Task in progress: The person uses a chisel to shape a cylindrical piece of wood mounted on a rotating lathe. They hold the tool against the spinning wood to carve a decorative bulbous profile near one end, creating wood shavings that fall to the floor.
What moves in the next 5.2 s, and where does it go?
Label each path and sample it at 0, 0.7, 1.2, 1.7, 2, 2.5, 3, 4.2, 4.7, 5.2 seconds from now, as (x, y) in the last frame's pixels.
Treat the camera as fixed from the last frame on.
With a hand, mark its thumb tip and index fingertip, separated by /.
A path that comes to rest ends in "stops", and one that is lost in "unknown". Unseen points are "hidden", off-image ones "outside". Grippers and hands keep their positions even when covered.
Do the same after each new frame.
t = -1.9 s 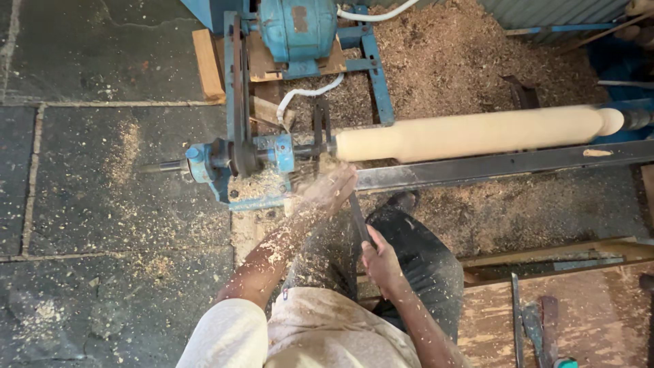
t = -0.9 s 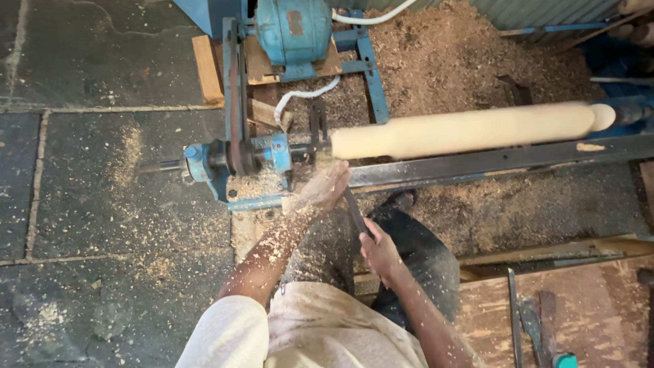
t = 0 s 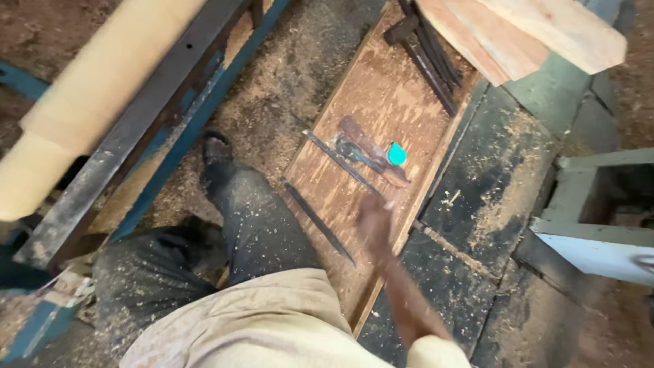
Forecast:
wide-blade chisel with wooden handle: (370, 164) (327, 180) (103, 259) (92, 265) (97, 267) (100, 264) (96, 268) (110, 260) stops
left hand: (124, 326)/(121, 318) (116, 265)/(96, 254) (63, 239)/(51, 237) (52, 230)/(74, 229) (62, 228)/(74, 223) (65, 225)/(81, 225) (55, 228)/(69, 224) (72, 222)/(76, 221) (65, 223)/(63, 215) (73, 221)/(74, 218)
right hand: (364, 211)/(361, 197) (322, 211)/(326, 198) (115, 295)/(124, 264) (108, 297)/(120, 260) (104, 298)/(116, 262) (105, 297)/(118, 261) (102, 298)/(115, 261) (109, 290)/(124, 256) (108, 292)/(117, 258) (106, 291)/(118, 257)

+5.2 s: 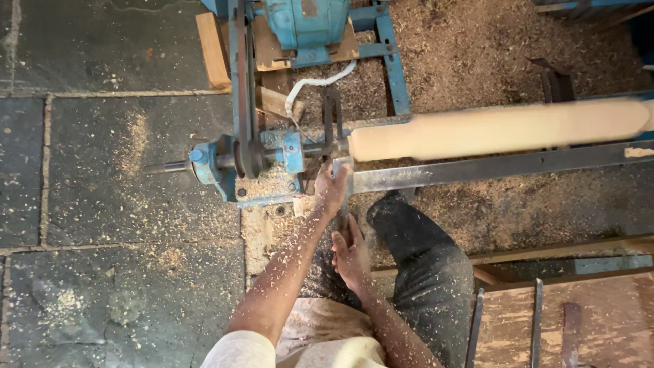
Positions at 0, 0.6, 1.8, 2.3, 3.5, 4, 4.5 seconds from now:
wide-blade chisel with wooden handle: (343, 212) (344, 210) (343, 210) (343, 209) (343, 209) (344, 210) (386, 217)
left hand: (345, 168)/(339, 163) (344, 166)/(337, 155) (345, 165)/(330, 156) (346, 167)/(338, 157) (345, 165)/(337, 157) (344, 165)/(337, 159) (348, 214)/(328, 191)
right hand: (334, 234)/(349, 216) (333, 239)/(349, 220) (333, 234)/(349, 216) (332, 235)/(347, 216) (333, 232)/(348, 214) (332, 229)/(347, 209) (385, 247)/(399, 221)

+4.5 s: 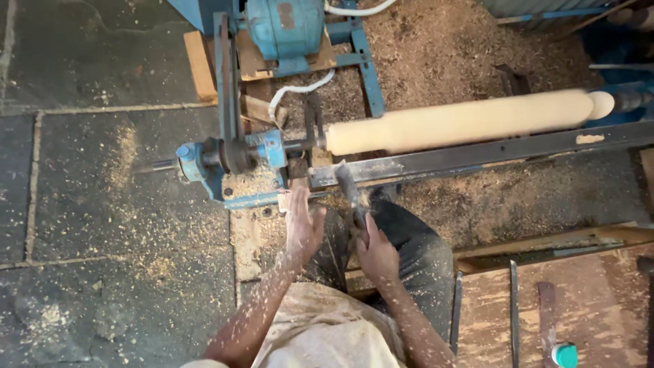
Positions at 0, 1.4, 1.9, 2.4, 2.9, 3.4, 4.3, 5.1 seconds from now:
long dark flat steel chisel: (456, 315) (399, 243) (344, 226) (349, 223) (353, 222) (352, 218) (348, 218) (353, 213)
wide-blade chisel with wooden handle: (357, 208) (489, 320) stops
left hand: (322, 207)/(303, 188) (327, 218)/(330, 201) (335, 193)/(350, 179) (336, 190)/(351, 178) (335, 190)/(347, 175) (334, 189)/(344, 171) stops
right hand: (360, 239)/(371, 214) (404, 288)/(399, 278) (345, 254)/(351, 234) (351, 252)/(356, 232) (355, 247)/(359, 226) (358, 244)/(359, 224) (353, 246)/(355, 225) (358, 238)/(358, 217)

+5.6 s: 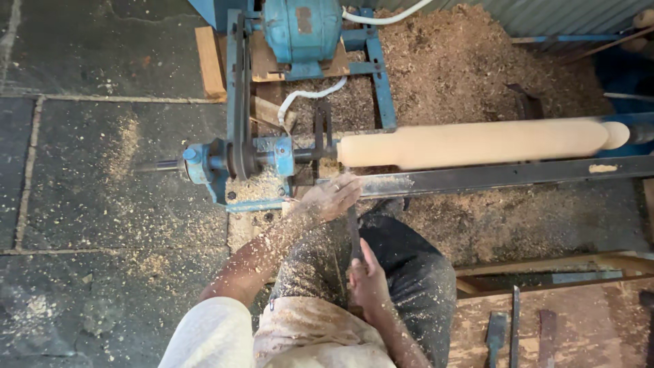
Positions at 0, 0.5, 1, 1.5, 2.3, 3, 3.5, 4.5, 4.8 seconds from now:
long dark flat steel chisel: (354, 231) (364, 231) (359, 233) (368, 234) (451, 243) (380, 235) (377, 232) (380, 231) (385, 233)
left hand: (339, 201)/(358, 187) (341, 205)/(358, 184) (347, 206)/(366, 190) (349, 206)/(361, 190) (431, 261)/(428, 254) (372, 208)/(393, 197) (372, 204)/(392, 190) stops
right hand: (353, 260)/(359, 241) (366, 258)/(367, 235) (359, 261)/(364, 242) (375, 263)/(374, 241) (468, 294)/(499, 278) (378, 268)/(368, 267) (370, 264)/(378, 246) (377, 263)/(384, 244) (384, 260)/(388, 239)

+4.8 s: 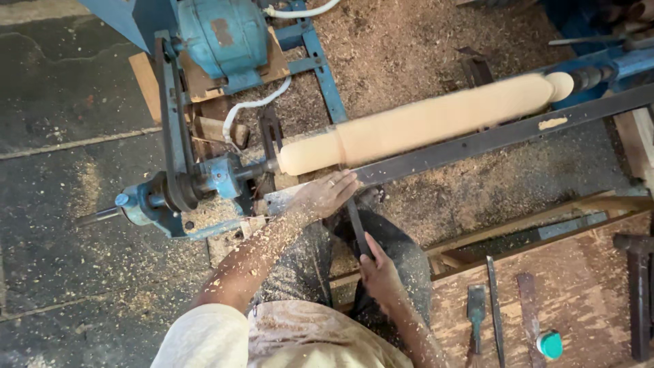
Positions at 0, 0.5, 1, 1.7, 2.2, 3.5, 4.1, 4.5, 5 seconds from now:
right hand: (360, 256)/(362, 232) (342, 260)/(350, 235) (343, 259)/(352, 236) (356, 257)/(359, 234) (366, 253)/(367, 232) (366, 250)/(365, 227) (362, 253)/(364, 228) (355, 252)/(361, 231) (361, 249)/(364, 225)

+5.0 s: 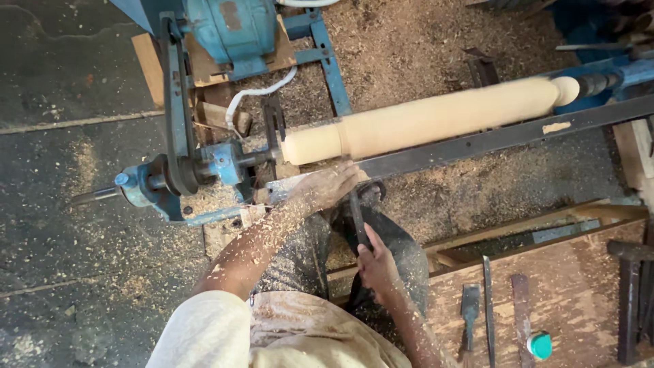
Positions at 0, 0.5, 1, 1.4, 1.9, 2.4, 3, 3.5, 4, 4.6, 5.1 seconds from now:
long dark flat steel chisel: (358, 219) (362, 218) (369, 212) (361, 214) (357, 216) (352, 211) (358, 214) (381, 243) (357, 214) (364, 209) (355, 215)
left hand: (340, 188)/(354, 176) (343, 185)/(355, 173) (342, 187)/(356, 179) (341, 186)/(352, 174) (340, 184)/(352, 171) (344, 179)/(350, 162) (338, 186)/(355, 167) (379, 244)/(372, 235) (363, 231)/(354, 237) (339, 193)/(352, 173) (338, 193)/(352, 172)
right hand: (359, 247)/(364, 224) (364, 248)/(366, 224) (384, 242)/(379, 222) (369, 242)/(369, 223) (364, 242)/(364, 221) (357, 238)/(358, 218) (363, 241)/(365, 221) (395, 267)/(384, 246) (371, 261)/(367, 264) (378, 237)/(376, 219) (359, 241)/(359, 223)

